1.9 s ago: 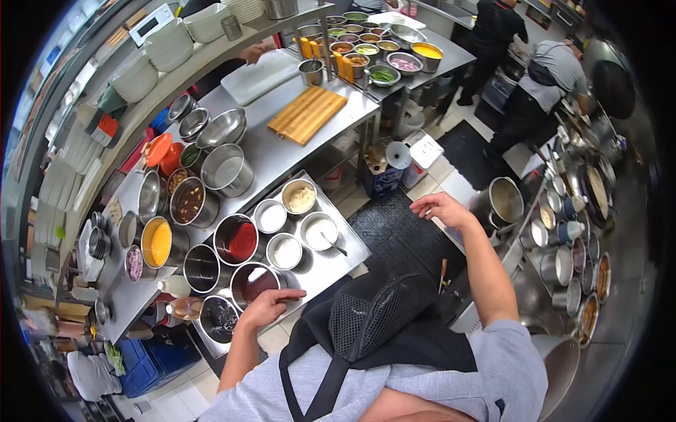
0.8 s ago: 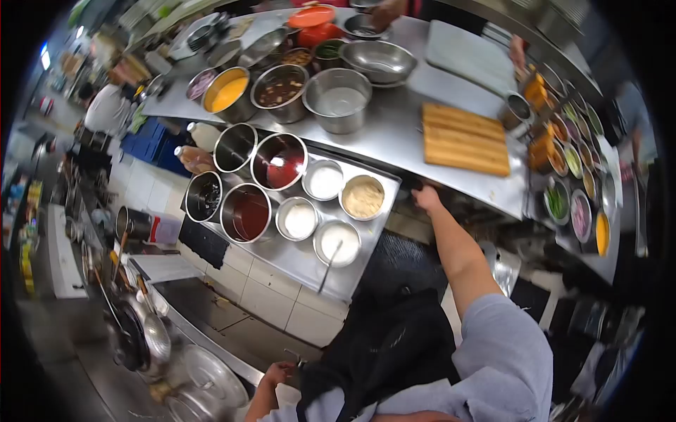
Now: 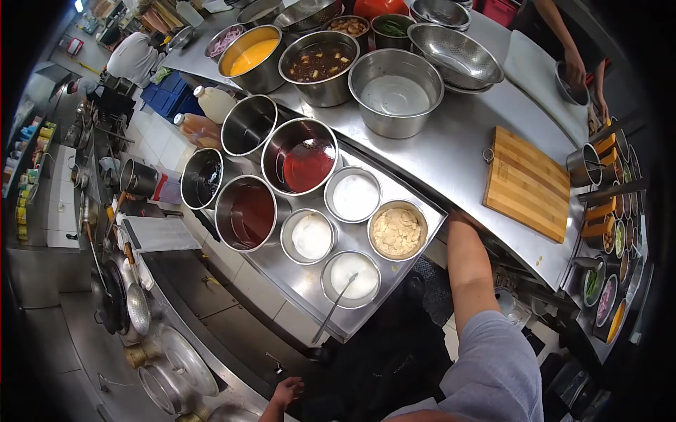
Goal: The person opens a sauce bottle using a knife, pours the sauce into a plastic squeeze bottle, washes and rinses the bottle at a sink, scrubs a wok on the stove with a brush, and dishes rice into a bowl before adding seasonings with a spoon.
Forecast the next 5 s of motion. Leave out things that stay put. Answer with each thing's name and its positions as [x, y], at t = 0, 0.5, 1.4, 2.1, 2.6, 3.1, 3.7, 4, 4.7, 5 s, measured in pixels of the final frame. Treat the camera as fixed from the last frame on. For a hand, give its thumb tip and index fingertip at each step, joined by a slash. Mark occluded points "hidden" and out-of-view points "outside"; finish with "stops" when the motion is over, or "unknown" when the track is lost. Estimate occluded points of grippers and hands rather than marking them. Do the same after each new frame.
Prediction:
dark sauce bottle with yellow cap: hidden [468, 272] [599, 262] [590, 272] [593, 268] stops
long knife with yellow handle: [598, 215] [598, 215] [598, 215] [598, 216] [606, 212] [619, 328] [582, 351] [600, 329] [621, 310] hidden
left hand: [298, 384]/[301, 379] [300, 379]/[305, 376] [605, 297]/[624, 250] [609, 284]/[619, 241] [611, 286]/[619, 239] [607, 307]/[613, 268] [623, 346]/[616, 346] [622, 334]/[614, 333] [585, 286]/[585, 263] [582, 285]/[583, 261]
right hand: [455, 180]/[461, 179] [471, 251]/[472, 257] [581, 288]/[581, 276] [608, 248]/[617, 237] [625, 235]/[629, 230] unknown

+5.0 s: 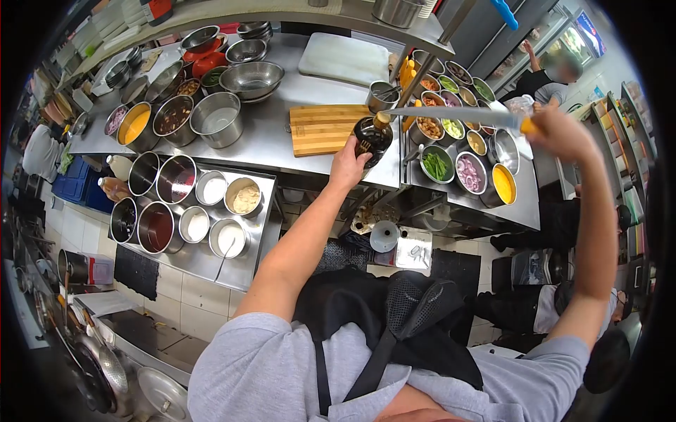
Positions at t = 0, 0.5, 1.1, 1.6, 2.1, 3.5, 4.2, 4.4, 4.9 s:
long knife with yellow handle: [465, 116] [457, 85] [438, 162] [437, 155] [436, 74] [373, 51] [440, 133] [438, 130] [425, 134]
left hand: [369, 155]/[358, 142] [367, 154]/[358, 147] [369, 156]/[361, 149] [367, 152]/[358, 146] [368, 155]/[360, 145] [367, 156]/[359, 148] [366, 156]/[356, 148] [362, 149]/[347, 126] [379, 124]/[379, 110]
right hand: [531, 139]/[537, 131] [533, 91]/[536, 78] [474, 221]/[485, 218] [480, 211]/[491, 210] [516, 61]/[525, 51] [422, 6]/outside [468, 129]/[472, 135] [466, 132]/[463, 130] [430, 130]/[429, 124]

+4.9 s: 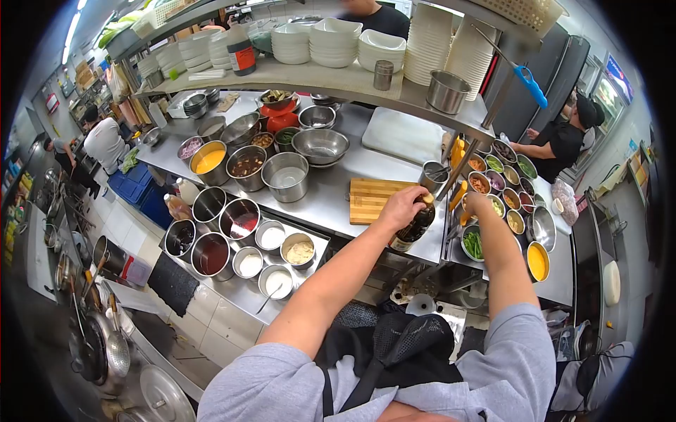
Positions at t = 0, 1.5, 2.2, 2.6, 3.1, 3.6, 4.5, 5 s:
left hand: [424, 205]/[426, 192] [427, 203]/[427, 197] [417, 218]/[413, 215] [435, 218]/[427, 189] [431, 213]/[424, 191] [423, 227]/[435, 185] [427, 195]/[430, 191] [431, 226]/[432, 225]
right hand: [471, 211]/[471, 205] [425, 227]/[429, 202] [438, 195]/[441, 210] [428, 199]/[434, 210] [434, 204]/[433, 209] [432, 196]/[432, 199] [425, 229]/[423, 236] [420, 228]/[418, 230]

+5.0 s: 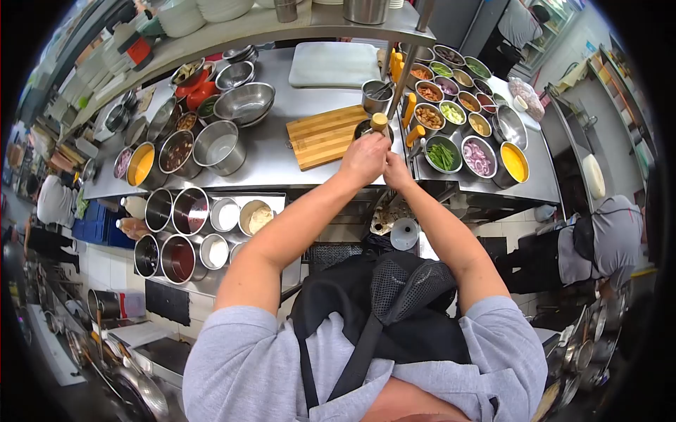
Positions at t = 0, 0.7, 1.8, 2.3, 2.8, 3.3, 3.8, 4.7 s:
left hand: [385, 150]/[386, 148] [407, 107]/[404, 104] [384, 143]/[374, 111] [388, 147]/[369, 117] [387, 151]/[368, 116] [389, 147]/[370, 116] [390, 138]/[374, 114] [357, 150]/[345, 125]
right hand: [374, 155]/[373, 158] [360, 167]/[363, 159] [382, 126]/[385, 123] [385, 124]/[384, 120] [388, 125]/[385, 119] [386, 123]/[384, 121] [391, 114]/[392, 115] [387, 116]/[386, 118]

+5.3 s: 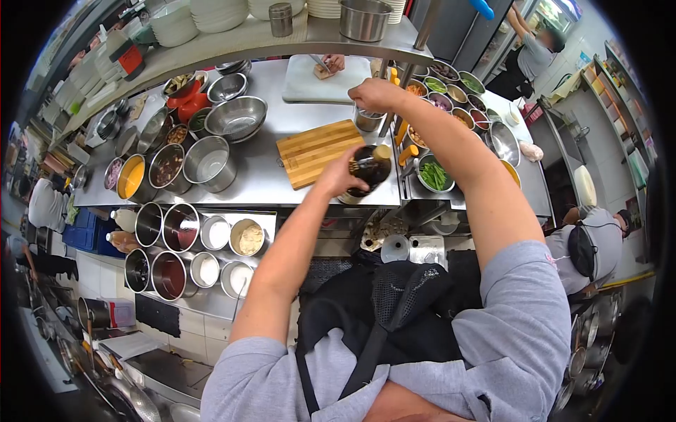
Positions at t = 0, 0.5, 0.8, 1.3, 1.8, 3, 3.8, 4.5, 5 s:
left hand: [367, 189]/[360, 145] [366, 171]/[362, 137] [400, 143]/[384, 135] [390, 134]/[385, 131] [358, 136]/[363, 137] [366, 160]/[355, 152] [376, 171]/[361, 159] [372, 170]/[358, 162] [327, 191]/[329, 200]
right hand: [357, 103]/[355, 102] [417, 133]/[416, 144] [430, 204]/[429, 211] [422, 223]/[420, 229] [418, 187]/[417, 196] [389, 148]/[382, 136] [389, 151]/[383, 138] [408, 113]/[408, 124] [434, 242]/[431, 252]

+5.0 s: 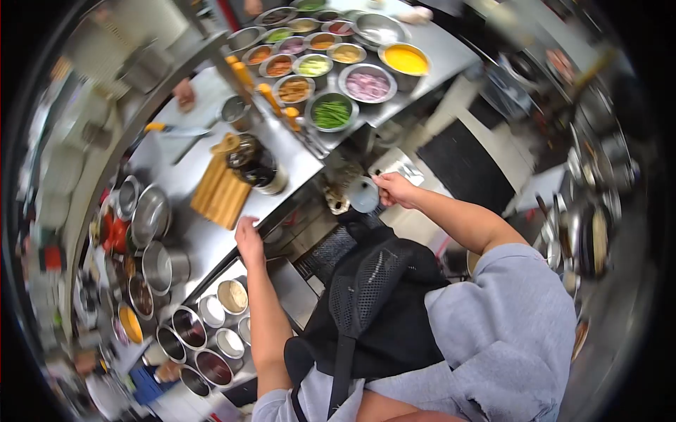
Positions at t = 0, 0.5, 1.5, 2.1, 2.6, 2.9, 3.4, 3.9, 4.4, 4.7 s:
left hand: [245, 217]/[256, 221] [371, 184]/[376, 203] [517, 103]/[512, 105] [508, 101]/[506, 102] [551, 22]/[550, 21] [505, 70]/[502, 70] [415, 291]/[415, 292] [324, 244]/[308, 245] [242, 159]/[217, 136] [243, 151]/[220, 144]
right hand: [372, 177]/[379, 188] [465, 178]/[461, 188] [518, 107]/[517, 106] [549, 139]/[547, 139] [549, 144]/[548, 144] [535, 124]/[534, 126] [504, 116]/[504, 116] [431, 146]/[426, 145] [377, 160]/[368, 161] [369, 158]/[362, 159]

